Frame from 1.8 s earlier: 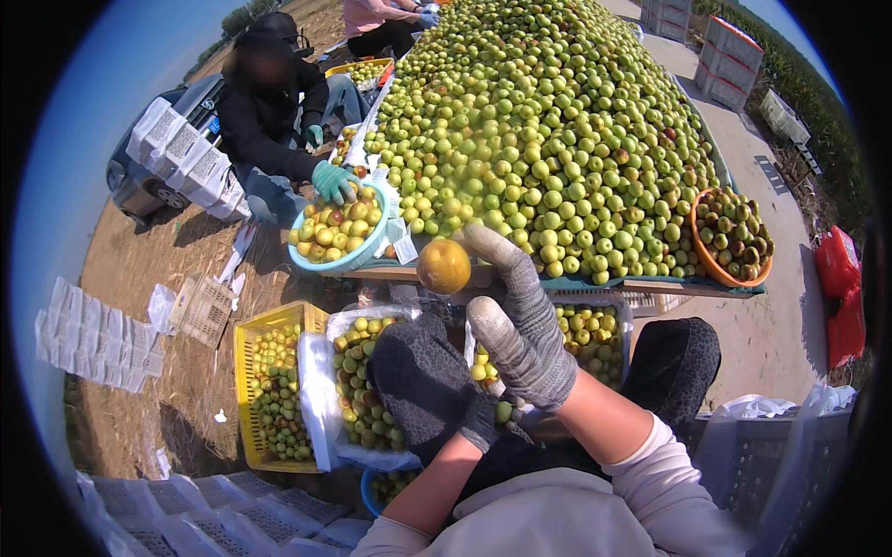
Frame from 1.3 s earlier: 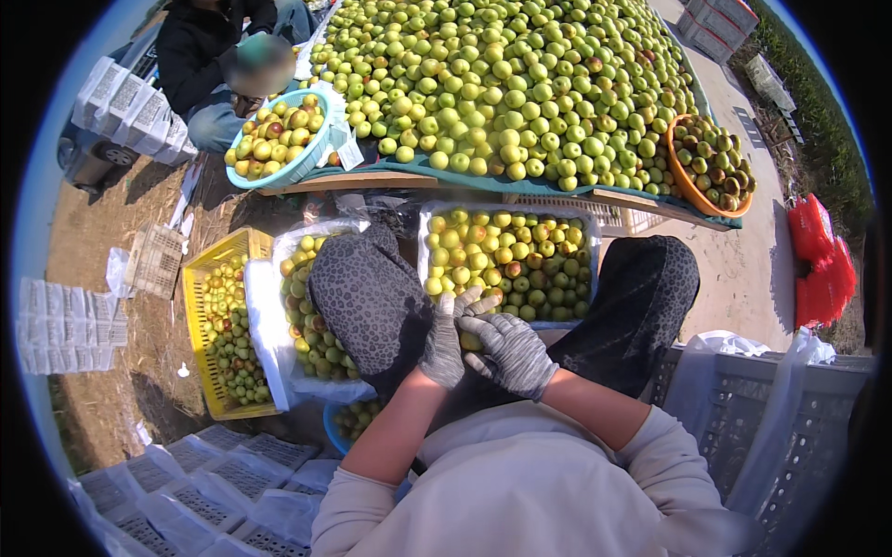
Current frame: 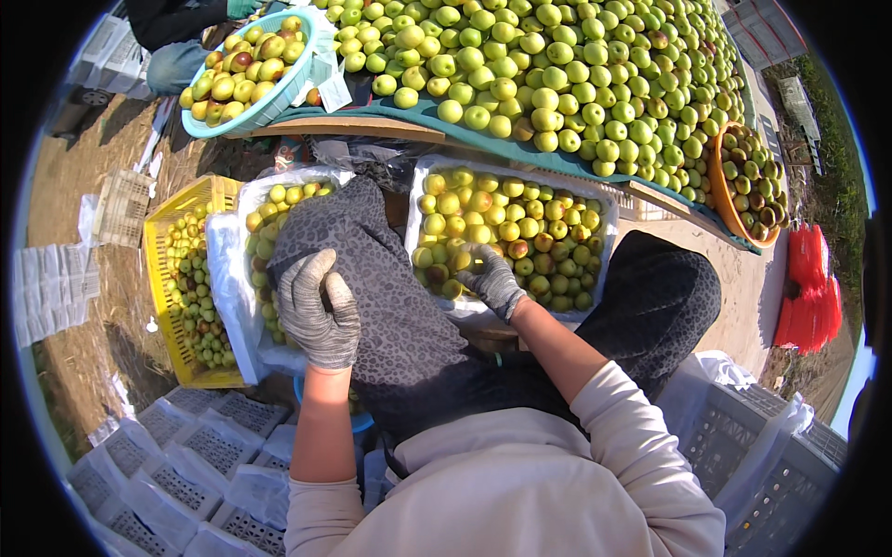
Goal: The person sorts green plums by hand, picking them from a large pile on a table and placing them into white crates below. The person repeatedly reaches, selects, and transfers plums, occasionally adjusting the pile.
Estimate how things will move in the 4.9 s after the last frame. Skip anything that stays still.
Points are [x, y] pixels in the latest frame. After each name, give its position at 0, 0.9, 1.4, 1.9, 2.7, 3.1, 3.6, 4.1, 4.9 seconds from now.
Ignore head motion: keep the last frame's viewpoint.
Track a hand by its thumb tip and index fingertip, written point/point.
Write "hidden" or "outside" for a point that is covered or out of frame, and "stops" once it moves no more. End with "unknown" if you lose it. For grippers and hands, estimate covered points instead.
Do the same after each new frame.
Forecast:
green plum: hidden hidden hidden hidden hidden hidden hidden outside [515, 270]
left hand: [333, 272]/[329, 256] [340, 274]/[336, 257] [342, 274]/[337, 258] [347, 266]/[342, 247] [547, 145]/[551, 132] [554, 140]/[557, 132] [574, 125]/[579, 110] [557, 91]/[561, 84] [469, 43]/[479, 38]
right hand: [454, 273]/[460, 247] [444, 255]/[442, 245] [453, 258]/[447, 231] [538, 131]/[534, 103] [589, 40]/[580, 16] [571, 24]/[569, 12] [539, 12]/[539, 1] outside [502, 269]/[504, 267]

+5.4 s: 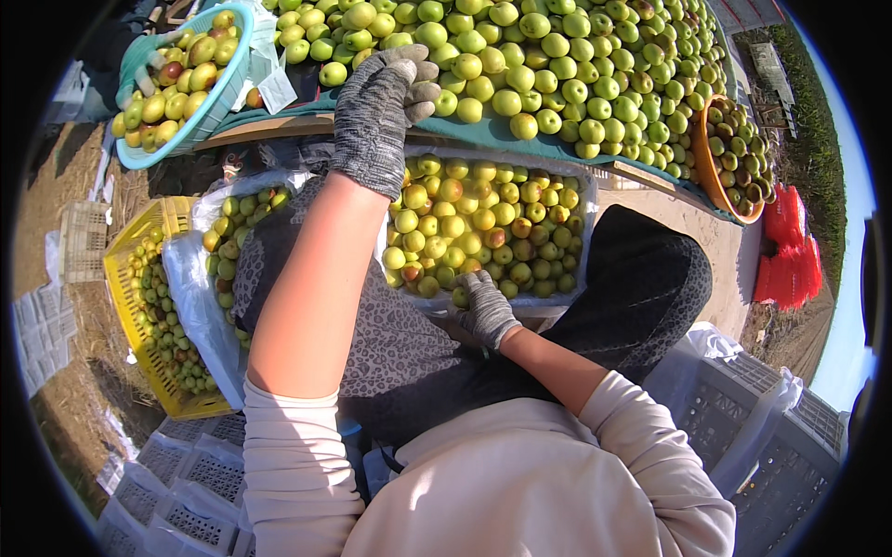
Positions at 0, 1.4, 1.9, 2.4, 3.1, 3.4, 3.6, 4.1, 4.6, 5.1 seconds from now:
green plum: hidden hidden [617, 189] [621, 197] [625, 208] [667, 154] hidden hidden hidden hidden
yellow-green plum: hidden hidden hidden hidden hidden hidden hidden hidden [567, 109] [522, 134]
left hand: [403, 61]/[416, 54] [425, 64]/[427, 56] [435, 71]/[443, 63] [503, 147]/[503, 131] [512, 173]/[507, 154] [529, 177]/[521, 165] [538, 173]/[531, 161] [558, 166]/[555, 146] [546, 90]/[549, 98] [536, 107]/[537, 114]
right hand: [449, 314]/[452, 281] [515, 100]/[524, 74] [615, 157]/[606, 158] [562, 91]/[572, 85] [625, 173]/[615, 170] [677, 126]/[663, 131] [676, 126]/[682, 119] [633, 95]/[647, 82] [576, 109]/[583, 79] [627, 102]/[626, 85]

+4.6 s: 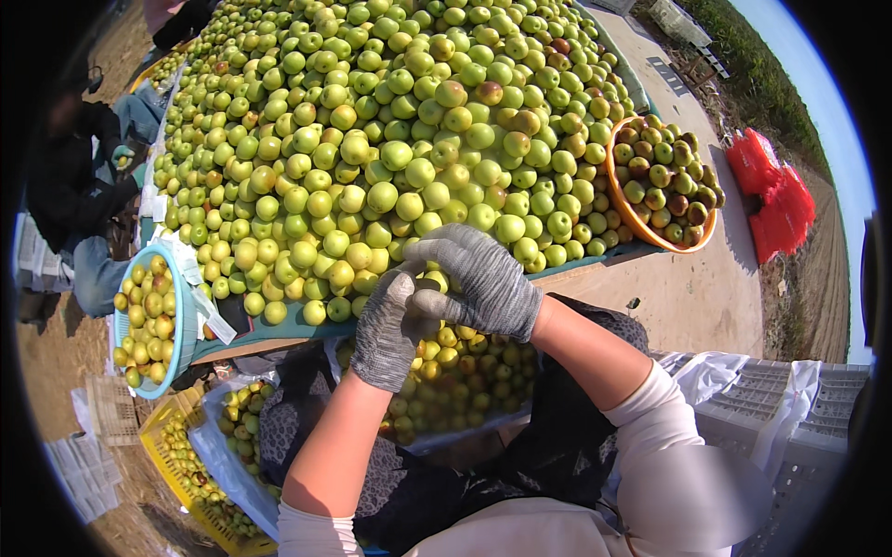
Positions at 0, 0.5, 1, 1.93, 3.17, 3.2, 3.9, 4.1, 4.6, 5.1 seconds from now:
yellow-green plum: [433, 283] [400, 329] outside hidden hidden hidden outside outside [448, 530] [447, 534]
left hand: [406, 275]/[423, 267] [399, 303]/[412, 297] outside outside outside outside outside [444, 553]/[431, 553] [460, 514]/[445, 516] [455, 516]/[442, 519]
right hand: [437, 285]/[433, 248] [497, 234]/[486, 218] [626, 494]/[616, 472] [370, 500]/[374, 473] outside/[619, 556] outside [441, 530]/[431, 505] [460, 497]/[455, 485] [458, 497]/[445, 483] [456, 493]/[444, 483]

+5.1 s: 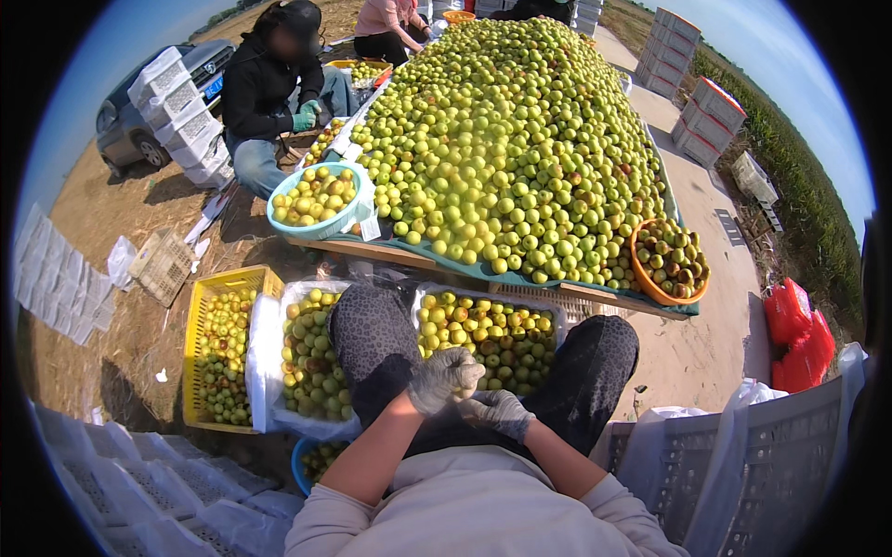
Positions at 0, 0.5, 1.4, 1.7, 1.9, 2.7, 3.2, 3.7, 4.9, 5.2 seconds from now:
yellow-green plum: [459, 394] [486, 282] [485, 225] [489, 221] [488, 222] [480, 211] [475, 204] [478, 207] stops
left hand: [477, 369]/[463, 376] [502, 256]/[494, 278] [490, 200]/[497, 219] [491, 200]/[497, 210] [492, 204]/[495, 210] [468, 178]/[469, 180] [479, 188]/[483, 191] [482, 195]/[487, 190] [488, 199]/[491, 197] [490, 200]/[493, 197]
right hand: [465, 405]/[456, 401] [493, 378]/[496, 381] [562, 165]/[559, 156] [507, 171]/[508, 163] [494, 164]/[503, 160] [510, 156]/[516, 153] [535, 167]/[536, 153] [593, 160]/[593, 158] [615, 173]/[619, 177] [617, 169]/[623, 166]

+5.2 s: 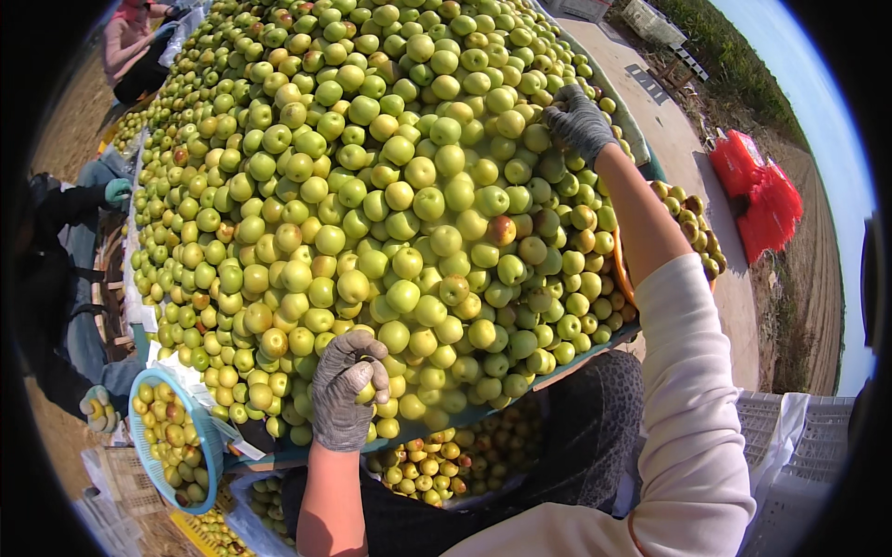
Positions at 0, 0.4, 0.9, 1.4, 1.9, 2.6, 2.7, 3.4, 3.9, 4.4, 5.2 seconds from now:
yellow-green plum: [365, 391] [367, 397] [344, 406] [327, 442] [330, 459] [423, 495] [473, 495] hidden hidden hidden hidden
yellow-green plum: hidden hidden [558, 281] [440, 454] hidden hidden hidden hidden hidden hidden hidden
left hand: [365, 369]/[364, 339] [369, 373]/[369, 342] [325, 375]/[340, 351] [316, 452]/[314, 405] [321, 468]/[316, 449] [442, 507]/[440, 481] [475, 501]/[478, 475] [432, 476]/[424, 450] [430, 477]/[423, 451] [435, 474]/[427, 448] [439, 470]/[440, 449]
right hand: [547, 113]/[552, 99] [505, 141]/[507, 118] [566, 243]/[543, 249] [450, 455]/[422, 436] [425, 516]/[418, 502] [464, 483]/[448, 482] [496, 467]/[469, 467] [480, 482]/[482, 462] [474, 476]/[474, 463] [490, 381]/[484, 361] [552, 411]/[550, 415]

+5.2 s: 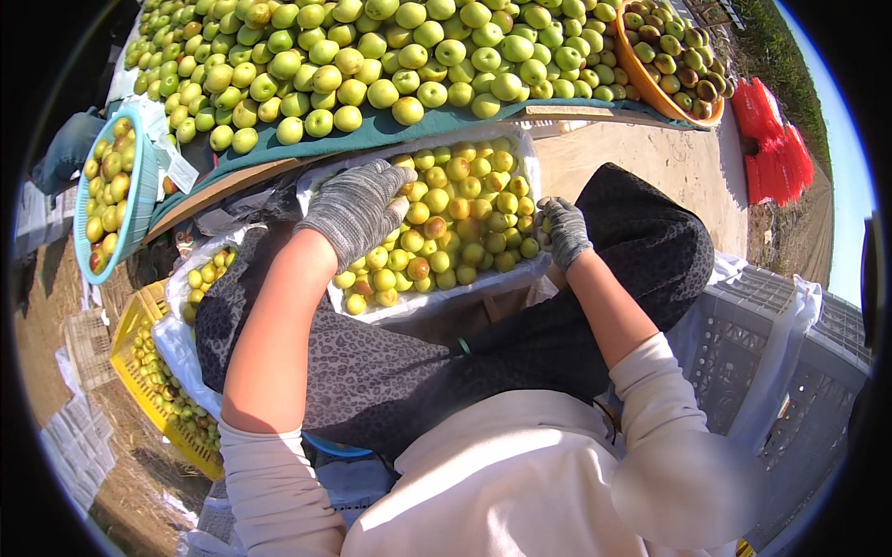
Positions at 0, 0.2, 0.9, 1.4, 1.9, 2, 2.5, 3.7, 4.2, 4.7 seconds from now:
handful of green plums: hidden hidden hidden hidden hidden hidden [566, 115] [510, 259] [516, 246] [522, 241]
left hand: [400, 205]/[406, 177] [437, 250]/[442, 213] [477, 286]/[492, 250] [480, 285]/[489, 259] [488, 283]/[501, 259] [490, 284]/[503, 261] [487, 278]/[495, 238] [481, 269]/[498, 239] [487, 267]/[500, 237] [490, 268]/[502, 232]
right hand: [543, 195]/[540, 201] [541, 203]/[538, 206] [588, 46]/[591, 27] outside outside outside [564, 112]/[553, 109] [513, 249]/[515, 244] [514, 258]/[519, 235] [525, 227]/[519, 226]

